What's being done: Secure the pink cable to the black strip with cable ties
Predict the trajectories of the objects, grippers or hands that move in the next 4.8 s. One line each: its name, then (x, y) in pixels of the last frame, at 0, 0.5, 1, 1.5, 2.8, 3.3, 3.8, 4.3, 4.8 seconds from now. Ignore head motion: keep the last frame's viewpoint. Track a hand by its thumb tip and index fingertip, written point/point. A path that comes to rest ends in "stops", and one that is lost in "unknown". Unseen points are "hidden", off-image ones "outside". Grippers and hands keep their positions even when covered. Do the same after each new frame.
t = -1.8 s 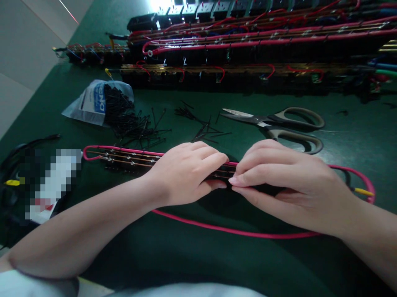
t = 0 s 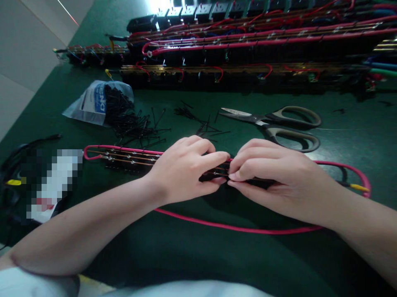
black cable tie: (226, 176) (226, 173) (228, 168) (229, 166) (227, 167) (227, 168) (227, 167) (224, 168) (227, 165)
left hand: (217, 171)/(224, 160) (217, 173)/(233, 153) (214, 158)/(226, 159) (215, 159)/(227, 158) (219, 160)/(225, 164) (225, 163)/(223, 165) (216, 158)/(224, 159) (221, 161)/(217, 163) (216, 159)/(226, 159)
right hand: (233, 174)/(237, 190) (233, 177)/(236, 190) (233, 171)/(235, 178) (231, 172)/(233, 177) (232, 169)/(231, 177) (232, 171)/(229, 179) (233, 172)/(230, 178) (232, 171)/(230, 178) (235, 168)/(234, 172)

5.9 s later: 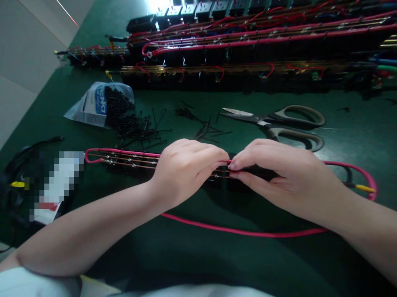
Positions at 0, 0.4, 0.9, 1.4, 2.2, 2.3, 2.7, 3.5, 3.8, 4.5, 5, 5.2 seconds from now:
left hand: (220, 155)/(224, 162) (219, 155)/(226, 163) (215, 155)/(224, 162) (215, 155)/(224, 162) (224, 161)/(229, 167) (222, 161)/(230, 168) (220, 159)/(229, 162) (223, 164)/(234, 169) (219, 162)/(230, 168) (218, 160)/(225, 166) stops
right hand: (238, 167)/(229, 172) (241, 165)/(233, 171) (237, 163)/(232, 167) (236, 164)/(231, 167) (232, 168)/(229, 166) (231, 168)/(230, 165) (235, 166)/(230, 162) (235, 167)/(230, 167) (234, 169)/(230, 169) (236, 167)/(233, 170) (235, 167)/(232, 169) (236, 167)/(235, 171)

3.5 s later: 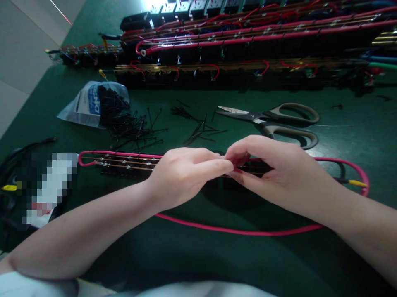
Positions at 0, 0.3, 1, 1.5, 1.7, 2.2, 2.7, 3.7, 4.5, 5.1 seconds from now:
left hand: (219, 163)/(230, 168) (215, 161)/(226, 167) (214, 159)/(221, 165) (215, 161)/(222, 166) (215, 162)/(220, 168) (215, 161)/(221, 166) (214, 160)/(221, 166) (212, 159)/(224, 160) (213, 158)/(224, 161) (215, 161)/(224, 165)

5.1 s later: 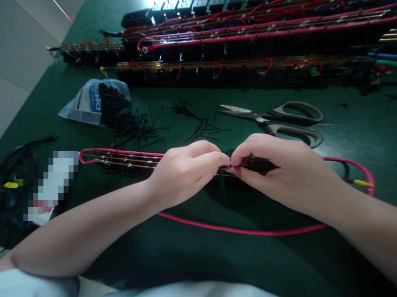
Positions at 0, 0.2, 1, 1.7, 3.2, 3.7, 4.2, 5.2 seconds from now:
right hand: (237, 164)/(233, 169) (237, 164)/(232, 169) (237, 156)/(227, 164) (235, 157)/(227, 161) (233, 162)/(225, 165) (233, 163)/(226, 166) (233, 162)/(226, 166) (237, 160)/(232, 169)

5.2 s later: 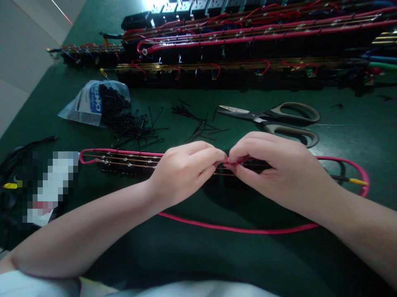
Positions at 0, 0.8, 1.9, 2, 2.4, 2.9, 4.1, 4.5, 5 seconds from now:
black strip with pink cable: (224, 169) (223, 169) (226, 169) (226, 169) (223, 169) (225, 168) (220, 179) stops
black cable tie: (226, 158) (224, 157) (227, 156) (227, 156) (224, 156) (222, 158) (216, 164) stops
left hand: (214, 155)/(224, 160) (214, 155)/(222, 160) (211, 157)/(221, 159) (211, 157)/(221, 159) (215, 156)/(221, 159) (210, 154)/(217, 164) (207, 154)/(212, 165) (199, 157)/(209, 168) (202, 158)/(209, 165)
right hand: (235, 159)/(230, 168) (234, 158)/(226, 165) (243, 155)/(236, 161) (239, 155)/(235, 160) (236, 157)/(228, 161) (228, 164)/(227, 163) (221, 186)/(227, 177) (222, 188)/(226, 177) (222, 188)/(215, 171)

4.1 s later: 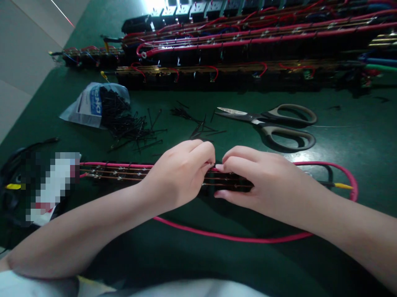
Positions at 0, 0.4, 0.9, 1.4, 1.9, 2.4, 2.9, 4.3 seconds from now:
black cable tie: (214, 166) (215, 165) (213, 165) (214, 162) (214, 160) (211, 164) (211, 166) (182, 168)
left hand: (205, 156)/(210, 166) (197, 158)/(207, 170) (199, 159)/(207, 167) (206, 159)/(211, 165) (210, 162)/(210, 165) (206, 156)/(204, 162) (205, 156)/(202, 161) (159, 135)/(167, 119)
right hand: (219, 187)/(224, 179) (219, 189)/(223, 178) (220, 190)/(213, 172) (219, 189)/(215, 172) (218, 189)/(218, 173) (219, 190)/(215, 173) (219, 187)/(214, 175) (220, 187)/(210, 170)

